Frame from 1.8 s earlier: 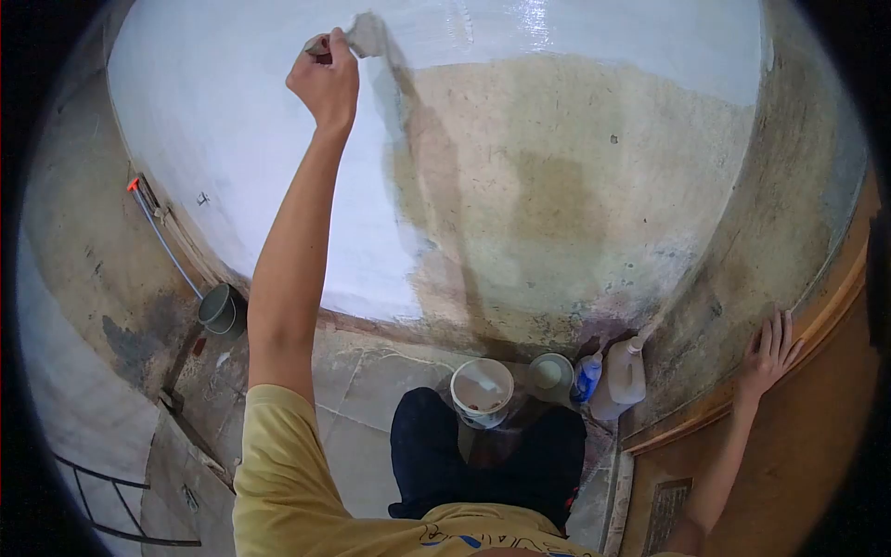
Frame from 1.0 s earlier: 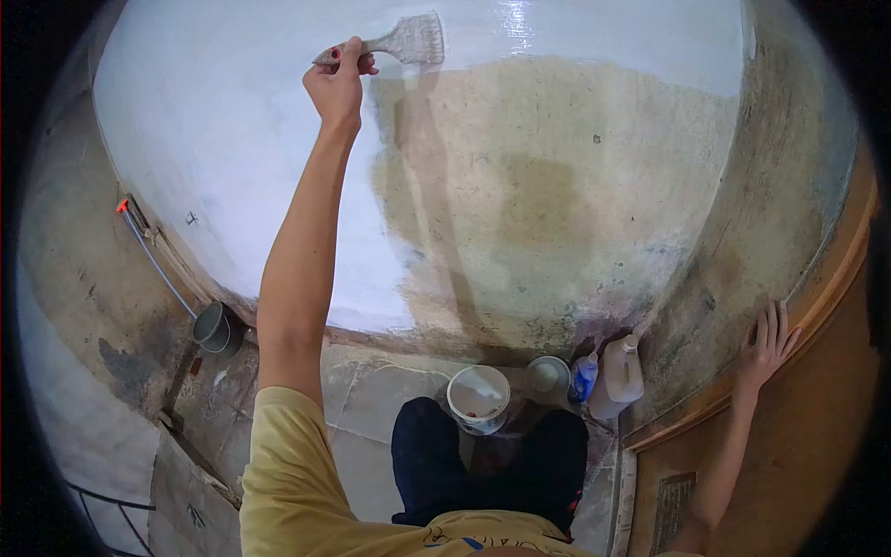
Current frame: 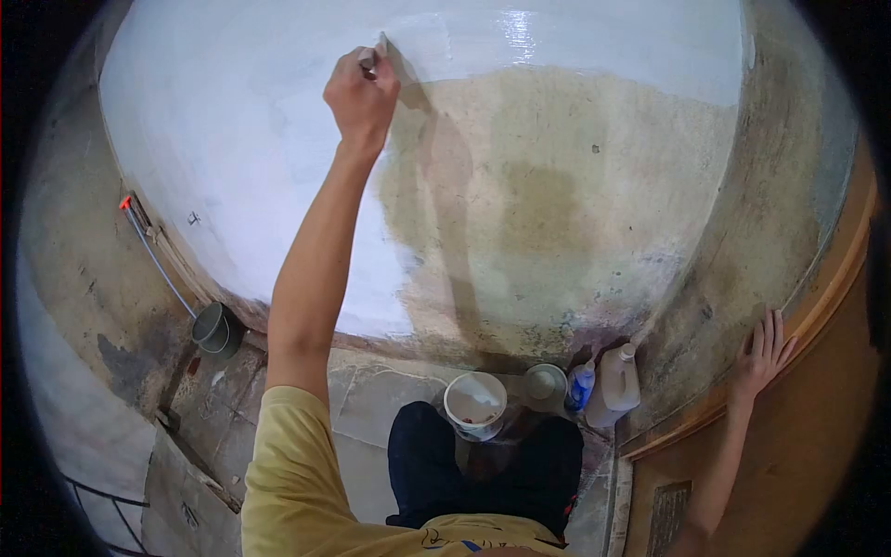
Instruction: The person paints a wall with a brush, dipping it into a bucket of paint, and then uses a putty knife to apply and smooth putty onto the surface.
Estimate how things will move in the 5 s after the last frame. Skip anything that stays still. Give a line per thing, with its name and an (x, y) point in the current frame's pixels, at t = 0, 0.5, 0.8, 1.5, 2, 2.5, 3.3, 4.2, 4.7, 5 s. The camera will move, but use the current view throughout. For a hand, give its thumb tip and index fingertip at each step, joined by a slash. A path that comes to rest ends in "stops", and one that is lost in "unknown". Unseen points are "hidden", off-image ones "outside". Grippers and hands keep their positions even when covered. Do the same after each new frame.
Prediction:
wide paint brush: (376, 53) (547, 53) (484, 43) (285, 82) (370, 36) (512, 38) (308, 86) (466, 394) (480, 398) (478, 409)
left hand: (383, 47)/(377, 52) (555, 51)/(544, 56) (464, 30)/(466, 40) (270, 76)/(273, 85) (376, 30)/(371, 37) (519, 36)/(510, 33) (295, 79)/(293, 82) (464, 383)/(459, 389) (484, 398)/(479, 395) (481, 405)/(478, 402)

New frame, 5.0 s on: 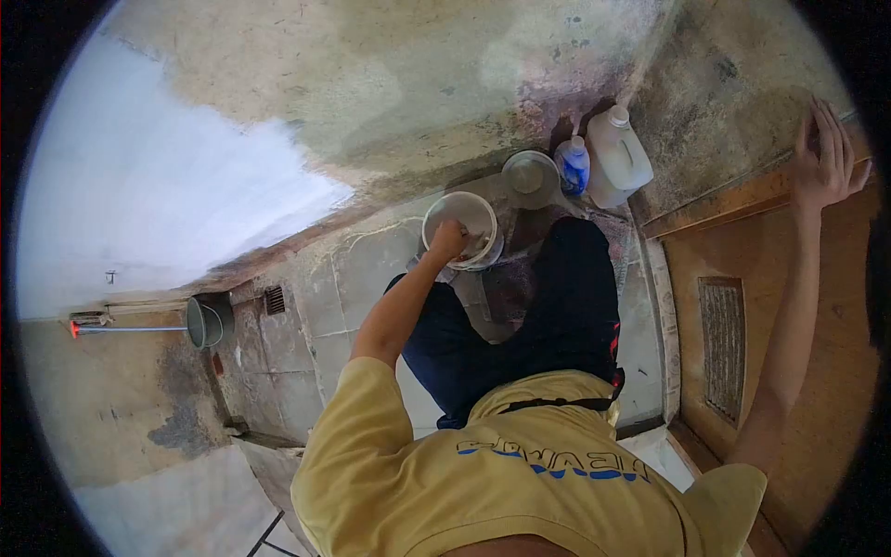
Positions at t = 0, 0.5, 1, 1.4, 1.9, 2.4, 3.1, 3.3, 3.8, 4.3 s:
wide paint brush: (468, 237) (424, 226) (433, 239) (182, 114) hidden hidden hidden hidden hidden hidden
left hand: (468, 231)/(464, 229) (405, 228)/(409, 225) (425, 261)/(424, 254) (184, 161)/(174, 148) unknown

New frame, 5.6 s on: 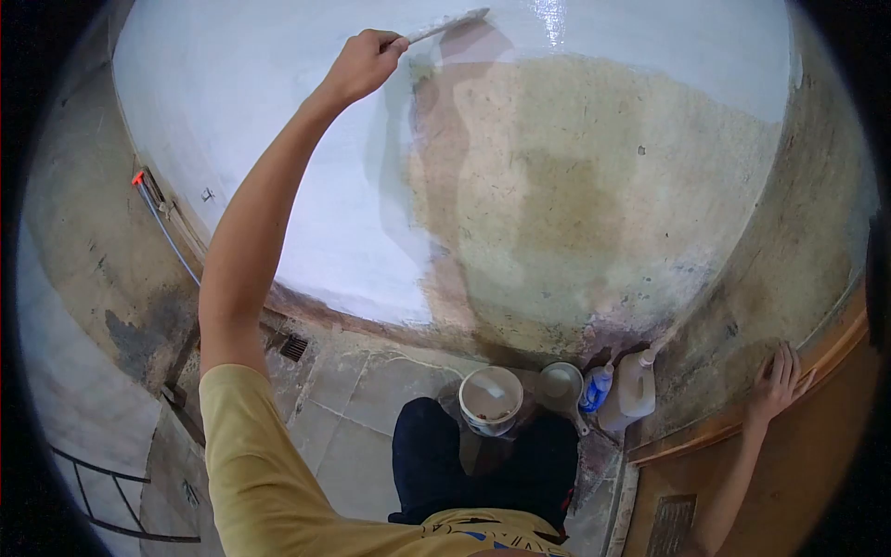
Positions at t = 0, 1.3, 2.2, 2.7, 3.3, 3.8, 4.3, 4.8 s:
wide paint brush: (437, 29) (474, 31) (407, 25) (357, 55) (475, 53) (485, 44) (455, 49) (425, 55)
left hand: (404, 38)/(403, 43) (443, 40)/(444, 31) (367, 35)/(386, 20) (341, 74)/(337, 77) (474, 72)/(466, 81) (481, 70)/(466, 66) unknown

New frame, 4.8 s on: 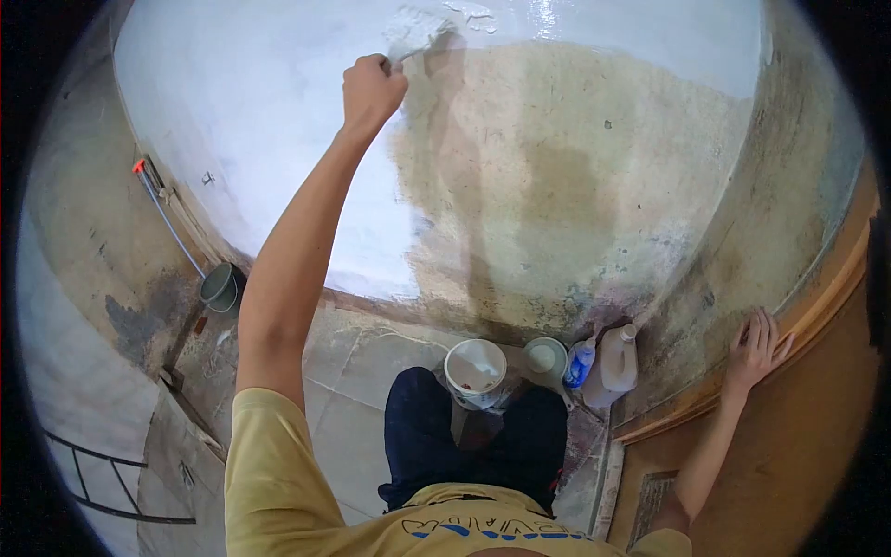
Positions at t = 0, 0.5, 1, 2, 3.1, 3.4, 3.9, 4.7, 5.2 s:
wide paint brush: (404, 45) (433, 18) (448, 9) (426, 16) (394, 85) (412, 104) (361, 87) (460, 54) (554, 67)
left hand: (401, 63)/(391, 73) (398, 29)/(401, 22) (414, 16)/(413, 13) (391, 28)/(401, 20) (395, 98)/(392, 107) (420, 118)/(419, 133) (368, 87)/(375, 93) (477, 42)/(483, 52) (564, 56)/(574, 68)

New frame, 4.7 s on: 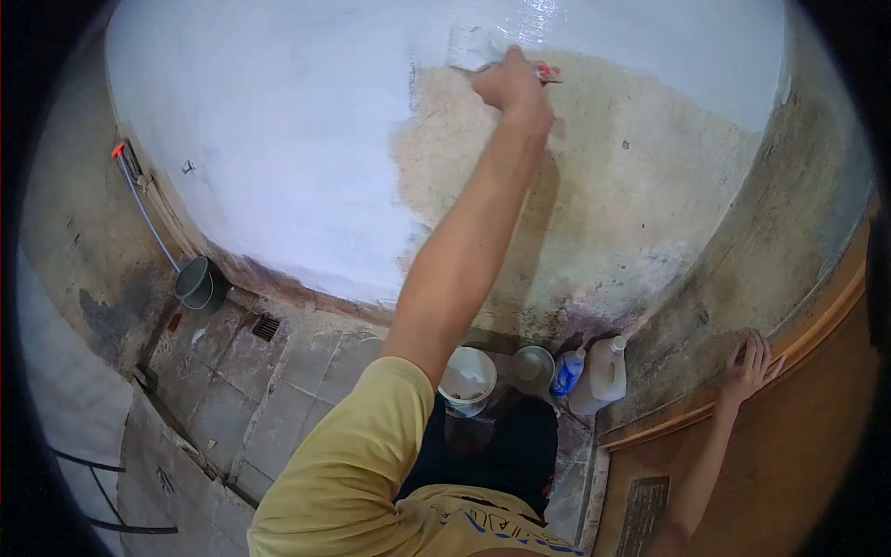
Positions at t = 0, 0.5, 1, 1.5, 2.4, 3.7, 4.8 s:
wide paint brush: (491, 56) (595, 86) (375, 36) (454, 25) (659, 114) (559, 36) (398, 60)
left hand: (512, 46)/(516, 57) (607, 76)/(616, 90) (385, 24)/(398, 30) (469, 10)/(472, 21) (666, 104)/(668, 114) (572, 25)/(577, 34) (404, 50)/(414, 53)

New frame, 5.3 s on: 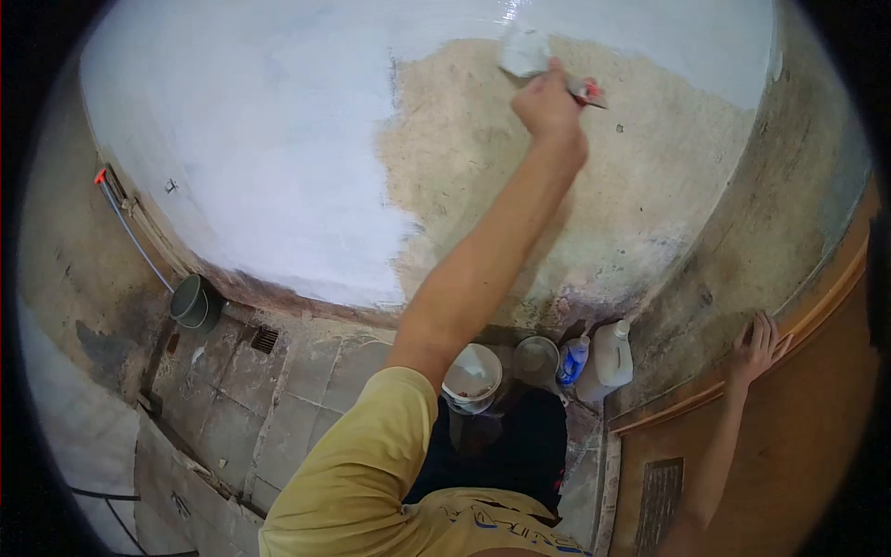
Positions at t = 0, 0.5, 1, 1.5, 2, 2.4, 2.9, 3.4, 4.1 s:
wide paint brush: (543, 68) (422, 42) (466, 37) (635, 96) (418, 27) (585, 79) (546, 208) (287, 380) hidden
left hand: (541, 55)/(556, 69) (429, 33)/(440, 34) (476, 25)/(484, 32) (640, 84)/(650, 110) (433, 17)/(440, 21) (595, 72)/(602, 96) (551, 220)/(560, 231) (288, 407)/(308, 409) unknown
right hand: (753, 318)/(757, 311) (753, 318)/(756, 310) (753, 318)/(757, 311) (754, 318)/(757, 312) (752, 320)/(756, 313) (753, 319)/(756, 311) (749, 323)/(756, 311) (685, 324)/(692, 289) unknown

